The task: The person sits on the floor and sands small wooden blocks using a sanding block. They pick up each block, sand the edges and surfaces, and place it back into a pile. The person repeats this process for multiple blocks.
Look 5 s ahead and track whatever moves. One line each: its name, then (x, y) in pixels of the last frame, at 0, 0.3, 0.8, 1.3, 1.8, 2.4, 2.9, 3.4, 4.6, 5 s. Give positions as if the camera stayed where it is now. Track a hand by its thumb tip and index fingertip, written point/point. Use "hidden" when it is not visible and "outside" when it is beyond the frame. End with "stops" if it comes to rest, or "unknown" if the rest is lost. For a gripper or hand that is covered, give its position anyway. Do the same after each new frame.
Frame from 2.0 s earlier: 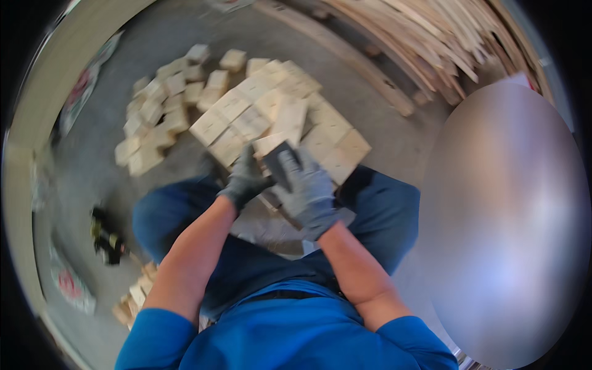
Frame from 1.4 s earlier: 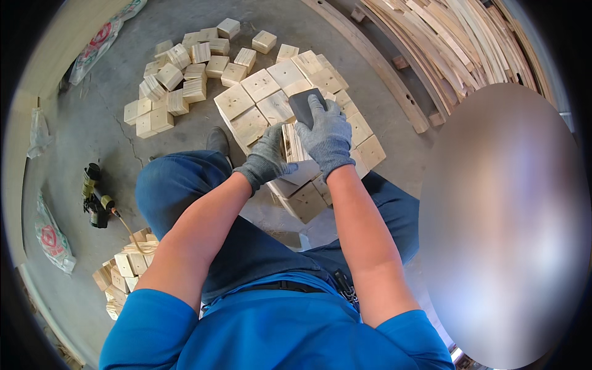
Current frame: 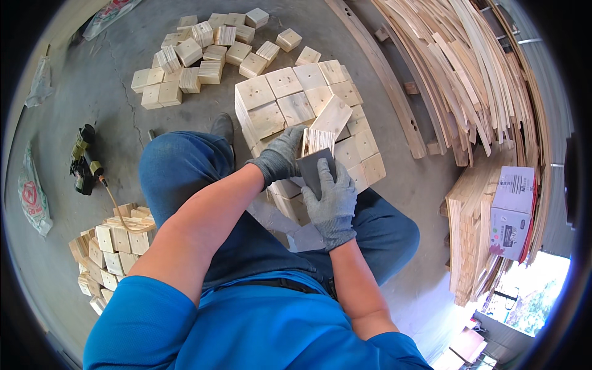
dark gray sanding block: (317, 171) (320, 118) (316, 176) (318, 111) (320, 176) (337, 137) (334, 158) (339, 148) (323, 176) (332, 115)
right hand: (307, 190)/(324, 161) (308, 132)/(327, 107) (305, 194)/(322, 165) (310, 126)/(327, 102) (312, 197)/(328, 167) (324, 150)/(344, 125) (322, 174)/(341, 145) (325, 162)/(346, 136) (315, 198)/(331, 166) (323, 130)/(339, 105)

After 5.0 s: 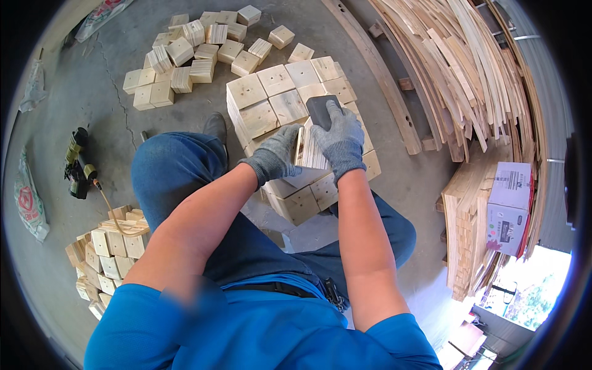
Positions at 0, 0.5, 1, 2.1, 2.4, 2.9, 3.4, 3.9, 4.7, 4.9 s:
dark gray sanding block: (325, 113) (321, 183) (332, 176) (325, 173) (326, 172) (325, 172) (325, 174) (325, 174) (324, 175) (331, 174)
small layered wooden block: (312, 148) (314, 150) (289, 140) (300, 127) (299, 129) (307, 137) (308, 144) (295, 141) (291, 137) (286, 137)
left hand: (300, 172)/(300, 127) (304, 172)/(306, 129) (274, 162)/(279, 113) (284, 141)/(300, 103) (284, 141)/(301, 107) (289, 150)/(307, 132) (291, 163)/(308, 154) (280, 163)/(285, 115) (288, 157)/(283, 120) (282, 154)/(280, 117)
right hand: (315, 128)/(332, 103) (310, 205)/(330, 175) (315, 191)/(342, 171) (311, 187)/(334, 169) (312, 187)/(334, 168) (310, 187)/(333, 167) (311, 188)/(334, 171) (311, 187)/(333, 171) (310, 189)/(332, 171) (315, 186)/(338, 170)

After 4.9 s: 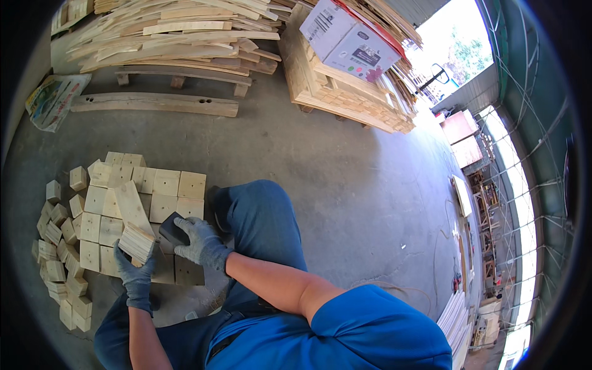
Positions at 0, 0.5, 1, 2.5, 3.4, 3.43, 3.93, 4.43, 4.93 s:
dark gray sanding block: (176, 229) (152, 253) (146, 256) (135, 245) (141, 234) (144, 242) (124, 225) (159, 249) (126, 207)
small layered wooden block: (137, 243) (134, 245) (133, 245) (136, 245) (145, 231) (145, 231) (149, 239) (148, 231) (149, 233)
left hand: (149, 255)/(120, 239) (146, 255)/(120, 238) (134, 252)/(128, 239) (130, 250)/(137, 239) (163, 241)/(136, 224) (162, 244)/(134, 227) (168, 249)/(132, 231) (164, 251)/(131, 231) (163, 251)/(130, 231)
right hand: (178, 250)/(178, 220) (159, 275)/(145, 245) (156, 276)/(138, 251) (144, 262)/(130, 238) (148, 252)/(135, 226) (153, 259)/(138, 234) (136, 243)/(121, 218) (174, 266)/(153, 240) (135, 224)/(123, 196)

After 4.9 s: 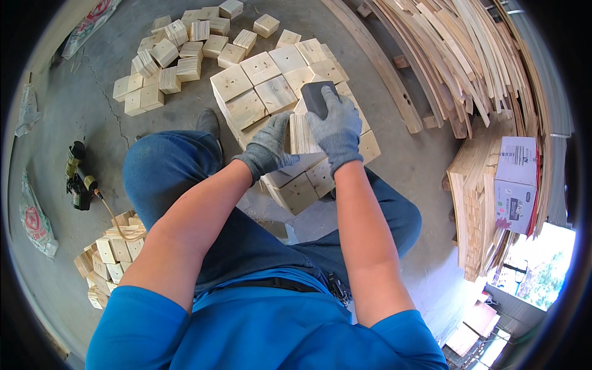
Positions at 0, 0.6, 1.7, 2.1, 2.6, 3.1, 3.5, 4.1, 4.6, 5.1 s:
dark gray sanding block: (320, 100) (324, 165) (319, 130) (319, 128) (312, 137) (312, 142) (310, 153) (317, 148) (323, 126) (325, 153)
right hand: (311, 118)/(327, 91) (312, 182)/(329, 152) (310, 147)/(327, 117) (308, 145)/(325, 114) (304, 156)/(318, 124) (304, 164)/(320, 130) (302, 174)/(315, 141) (305, 168)/(322, 136) (313, 139)/(330, 114) (313, 168)/(332, 141)

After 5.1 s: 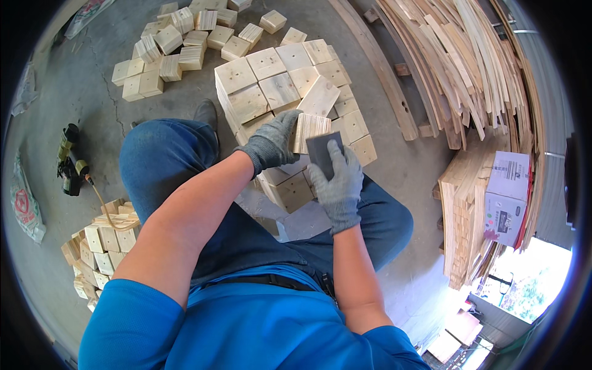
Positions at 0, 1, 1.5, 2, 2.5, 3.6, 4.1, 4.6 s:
dark gray sanding block: (326, 154) (314, 163) (316, 110) (319, 163) (334, 119) (393, 144) stops
small layered wooden block: (312, 133) (312, 132) (309, 135) (312, 132) (309, 135) (305, 131) (309, 120) (308, 121)
left hand: (299, 156)/(300, 113) (299, 157)/(299, 112) (297, 155)/(297, 113) (298, 156)/(299, 114) (297, 156)/(298, 114) (295, 157)/(299, 103) (297, 142)/(306, 96) (293, 145)/(308, 103)
right hand: (313, 167)/(334, 142) (302, 180)/(320, 153) (305, 126)/(324, 102) (309, 180)/(327, 153) (323, 130)/(343, 109) (384, 150)/(401, 141) stops

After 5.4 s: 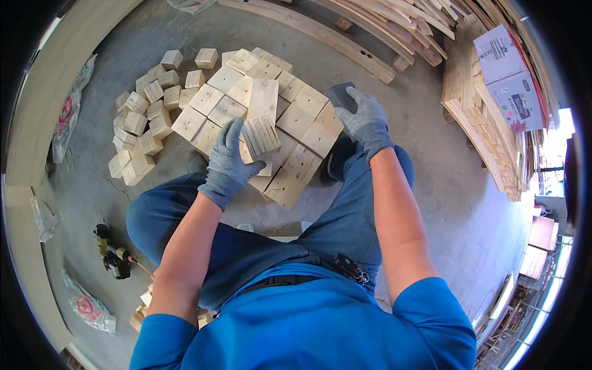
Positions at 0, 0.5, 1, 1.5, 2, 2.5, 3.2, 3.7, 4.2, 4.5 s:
dark gray sanding block: (342, 98) (305, 145) (289, 123) (288, 139) (275, 108) (289, 151) (275, 104) (281, 148) (265, 116) (280, 160)
small layered wooden block: (260, 138) (268, 134) stops
left hand: (260, 164)/(239, 119) (269, 161)/(243, 118) (268, 159)/(251, 121) (270, 160)/(251, 121) stops
right hand: (338, 110)/(349, 90) (299, 164)/(309, 133) (285, 141)/(293, 111) (283, 157)/(291, 126) (269, 123)/(278, 96) (283, 169)/(289, 137) (267, 121)/(274, 93) (277, 165)/(278, 134) (261, 132)/(265, 103) (278, 179)/(277, 147)

